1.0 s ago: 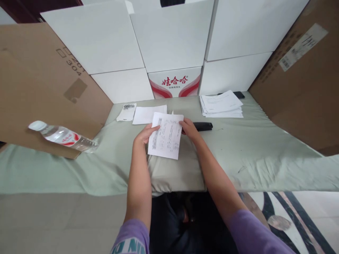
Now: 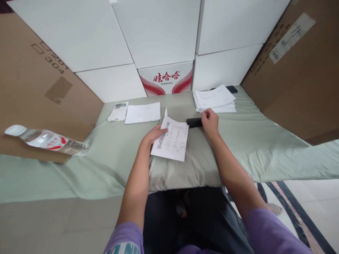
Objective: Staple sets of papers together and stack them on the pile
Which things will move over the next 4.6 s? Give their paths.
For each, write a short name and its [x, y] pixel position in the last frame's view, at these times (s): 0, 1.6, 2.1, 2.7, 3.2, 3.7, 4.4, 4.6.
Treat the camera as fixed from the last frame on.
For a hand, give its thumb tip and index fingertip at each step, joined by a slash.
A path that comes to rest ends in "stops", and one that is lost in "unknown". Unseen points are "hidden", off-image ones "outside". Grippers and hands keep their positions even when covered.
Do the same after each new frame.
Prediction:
printed white paper set: [171, 140] [173, 142] [173, 142] [173, 142] [173, 142] [173, 142] [172, 147] [173, 144]
left hand: [168, 130]/[169, 129] [200, 113]/[200, 110] [196, 117]/[195, 107] [196, 118]/[195, 110] [193, 114]/[193, 108] [181, 115]/[182, 110] [172, 128]/[170, 129] [168, 125]/[166, 125]
right hand: [204, 113]/[203, 116] [193, 96]/[192, 99] [186, 108]/[186, 111] [184, 109]/[185, 113] [190, 106]/[189, 109] [199, 121]/[199, 125] [187, 125]/[188, 129] [181, 129]/[180, 131]

